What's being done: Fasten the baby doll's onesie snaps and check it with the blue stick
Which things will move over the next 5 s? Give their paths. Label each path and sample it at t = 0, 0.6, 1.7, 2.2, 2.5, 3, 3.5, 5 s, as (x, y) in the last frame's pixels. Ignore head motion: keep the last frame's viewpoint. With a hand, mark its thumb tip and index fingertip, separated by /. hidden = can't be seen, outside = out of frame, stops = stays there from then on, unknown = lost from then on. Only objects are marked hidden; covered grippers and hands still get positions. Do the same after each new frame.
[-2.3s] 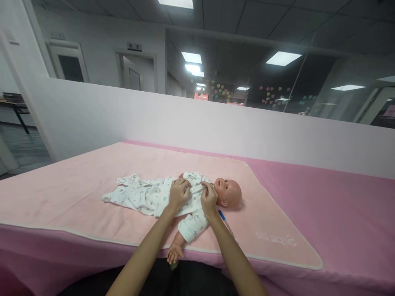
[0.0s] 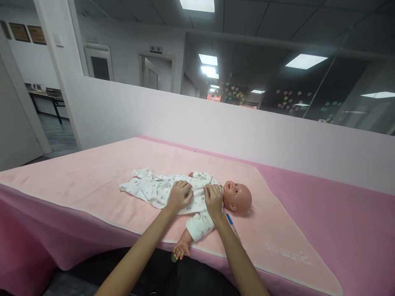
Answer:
white patterned doll onesie: (173, 193) (174, 195) (179, 194) (177, 188) (178, 186) (178, 184) (178, 191) (176, 193)
left hand: (193, 191)/(193, 191) (188, 191)/(190, 189) (178, 181)/(182, 176) (218, 194)/(218, 187) (214, 177)/(211, 183) (215, 177)/(218, 172) (203, 177)/(208, 170) (200, 181)/(204, 176)

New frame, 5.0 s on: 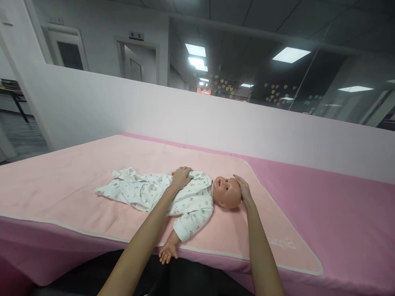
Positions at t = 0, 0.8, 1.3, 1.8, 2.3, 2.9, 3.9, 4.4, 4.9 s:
thin stick with blue tip: hidden hidden hidden hidden hidden hidden (222, 194) (224, 219) (230, 225)
left hand: (189, 178)/(193, 173) (189, 177)/(193, 172) (189, 177)/(194, 172) (201, 177)/(203, 174) (207, 184)/(206, 184) (197, 172)/(199, 170) (202, 176)/(205, 178) stops
right hand: (235, 177)/(232, 176) (240, 178)/(237, 178) (234, 178)/(230, 180) (234, 178)/(229, 180) (234, 178)/(231, 183) (237, 172)/(233, 174) (239, 200)/(236, 198) (227, 216)/(228, 208) (205, 184)/(202, 178)

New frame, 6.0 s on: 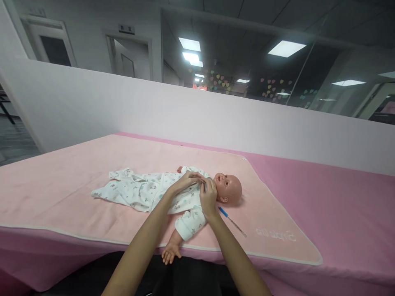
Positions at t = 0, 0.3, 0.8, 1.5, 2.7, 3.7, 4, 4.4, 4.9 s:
left hand: (201, 181)/(207, 180) (201, 182)/(207, 178) (200, 181)/(205, 175) (201, 181)/(204, 178) (201, 181)/(205, 176) (193, 184)/(196, 183) (192, 185)/(194, 184) (190, 186)/(194, 183) (192, 183)/(193, 184)
right hand: (204, 183)/(200, 179) (203, 183)/(200, 179) (204, 184)/(201, 179) (205, 184)/(203, 178) (205, 184)/(201, 178) (196, 184)/(194, 184) stops

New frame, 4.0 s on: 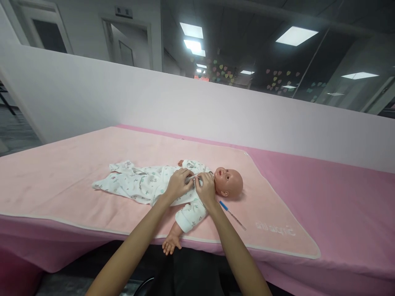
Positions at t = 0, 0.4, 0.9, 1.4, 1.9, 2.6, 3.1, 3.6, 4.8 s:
left hand: (192, 179)/(194, 178) (190, 180)/(195, 176) (192, 176)/(193, 178) (188, 183)/(185, 180) (179, 184)/(181, 181) (179, 183)/(180, 180) (179, 181)/(180, 181) (180, 181)/(179, 176) (178, 182)/(179, 181)
right hand: (197, 178)/(196, 179) (198, 178)/(196, 179) (197, 177)/(196, 178) (200, 176)/(196, 172) (181, 181)/(179, 180) stops

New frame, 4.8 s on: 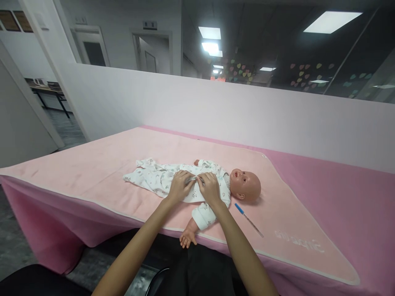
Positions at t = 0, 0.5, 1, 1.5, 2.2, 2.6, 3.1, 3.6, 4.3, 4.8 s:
thin stick with blue tip: (249, 220) (249, 220) (249, 220) (249, 220) (249, 220) (249, 220) (249, 220) (256, 218) (250, 195) (292, 184)
left hand: (195, 180)/(196, 179) (191, 179)/(196, 175) (189, 180)/(196, 175) (194, 180)/(197, 181) (192, 182)/(193, 181) (183, 177)/(185, 175) (183, 176)/(185, 173) (223, 178)/(225, 178) (220, 179)/(223, 178) (220, 180)/(223, 179)
right hand: (198, 178)/(197, 179) (198, 178)/(197, 179) (199, 178)/(197, 179) (201, 177)/(199, 178) (204, 177)/(202, 177) (206, 175)/(204, 176) (230, 197)/(228, 195) (264, 215)/(260, 219) (252, 187)/(248, 199) (249, 165)/(254, 160)

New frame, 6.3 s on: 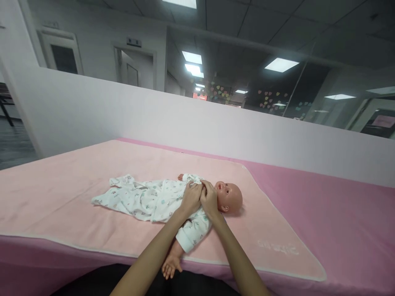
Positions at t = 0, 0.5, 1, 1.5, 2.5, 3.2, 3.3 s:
right hand: (207, 189)/(200, 182) (206, 194)/(201, 184) (206, 193)/(201, 185) (207, 192)/(203, 186) (208, 194)/(200, 192) (208, 193)/(203, 190) (209, 193)/(204, 191)

